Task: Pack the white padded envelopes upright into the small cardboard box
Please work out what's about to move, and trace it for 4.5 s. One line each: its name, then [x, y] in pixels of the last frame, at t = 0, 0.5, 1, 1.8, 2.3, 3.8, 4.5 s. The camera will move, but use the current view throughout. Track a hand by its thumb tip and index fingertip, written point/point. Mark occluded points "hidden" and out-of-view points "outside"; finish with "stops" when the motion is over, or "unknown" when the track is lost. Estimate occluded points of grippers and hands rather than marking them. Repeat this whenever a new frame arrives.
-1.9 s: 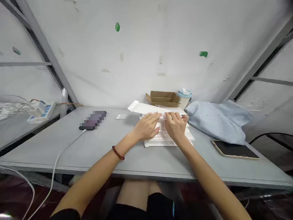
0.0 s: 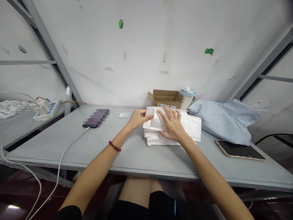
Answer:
small white packet: [125, 114] [125, 114] [124, 114] [135, 106] [148, 115] hidden hidden
small white packet: [122, 116] [122, 116] [122, 116] [122, 116] [122, 116] [127, 113] [141, 111]
left hand: [154, 116]/[150, 119] [143, 111]/[142, 114] [118, 119]/[120, 117] [131, 110]/[129, 110] [149, 116]/[146, 115] [124, 114]/[123, 115] [139, 111]/[137, 110]

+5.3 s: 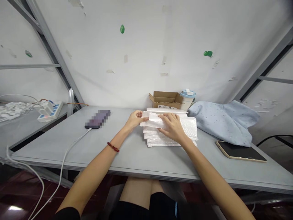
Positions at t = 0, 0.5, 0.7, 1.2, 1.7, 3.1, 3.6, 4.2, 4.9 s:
white padded envelope: [169, 123] [168, 121] [168, 121] [171, 120] [170, 120] [172, 116] hidden hidden hidden
large stack of white padded envelopes: [169, 137] [169, 137] [169, 137] [169, 137] [169, 137] [170, 132] [174, 132] [151, 120] [150, 119]
left hand: [149, 118]/[144, 114] [147, 116]/[139, 118] [146, 113]/[140, 115] [149, 120]/[153, 120] [157, 123]/[154, 113] [156, 112]/[153, 108] [167, 137]/[160, 119] [149, 125]/[142, 112] [154, 131]/[149, 111]
right hand: [159, 127]/[158, 117] [160, 126]/[153, 116] [160, 125]/[152, 117] [156, 127]/[151, 118] [159, 124]/[159, 115] [206, 122]/[210, 123] [185, 141]/[186, 130] [151, 127]/[153, 113] [148, 130]/[150, 115]

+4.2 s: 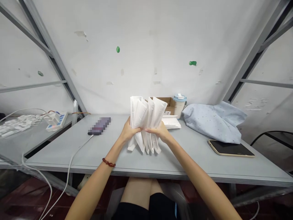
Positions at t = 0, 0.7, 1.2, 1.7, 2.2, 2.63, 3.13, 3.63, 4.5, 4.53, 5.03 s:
large stack of white padded envelopes: [146, 124] [146, 123] [142, 124] [127, 118] [112, 115] [58, 102] [103, 94] [118, 98] [114, 96] [115, 96] [117, 95]
small cardboard box: [167, 106] [167, 106] [167, 106] [167, 106] [149, 102] [124, 111] [116, 130] stops
left hand: [143, 128]/[138, 117] [147, 133]/[144, 116] [151, 134]/[149, 124] [134, 122]/[130, 115] [119, 119]/[117, 117] [86, 116]/[83, 102] [112, 102]/[109, 100] [122, 110]/[121, 99] [119, 103]/[113, 93] [118, 103]/[113, 94] [116, 105]/[114, 96]
right hand: [144, 130]/[146, 118] [143, 132]/[144, 119] [145, 122]/[144, 116] [148, 107]/[151, 99] [152, 104]/[150, 106] [129, 118]/[128, 121] [115, 135]/[117, 136] unknown

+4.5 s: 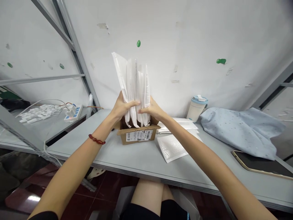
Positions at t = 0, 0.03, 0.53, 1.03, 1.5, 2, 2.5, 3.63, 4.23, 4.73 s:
large stack of white padded envelopes: [135, 93] [135, 93] [138, 92] [141, 96] [138, 91] [140, 94] [140, 91] [149, 87] [150, 72] [147, 85]
right hand: [138, 110]/[139, 96] [138, 110]/[140, 95] [141, 103]/[142, 91] [140, 105]/[140, 91] [141, 103]/[143, 90] [139, 106]/[140, 88] [140, 102]/[141, 87] unknown

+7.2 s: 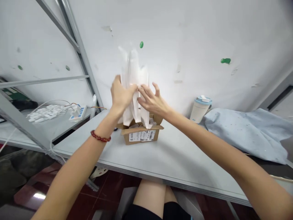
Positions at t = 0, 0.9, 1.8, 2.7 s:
small stack of white padded envelopes: [135, 89] [141, 104] [151, 98] [142, 89]
right hand: [142, 101]/[138, 104] [145, 101]/[144, 100] [147, 98]/[147, 84] [146, 98]/[145, 85]

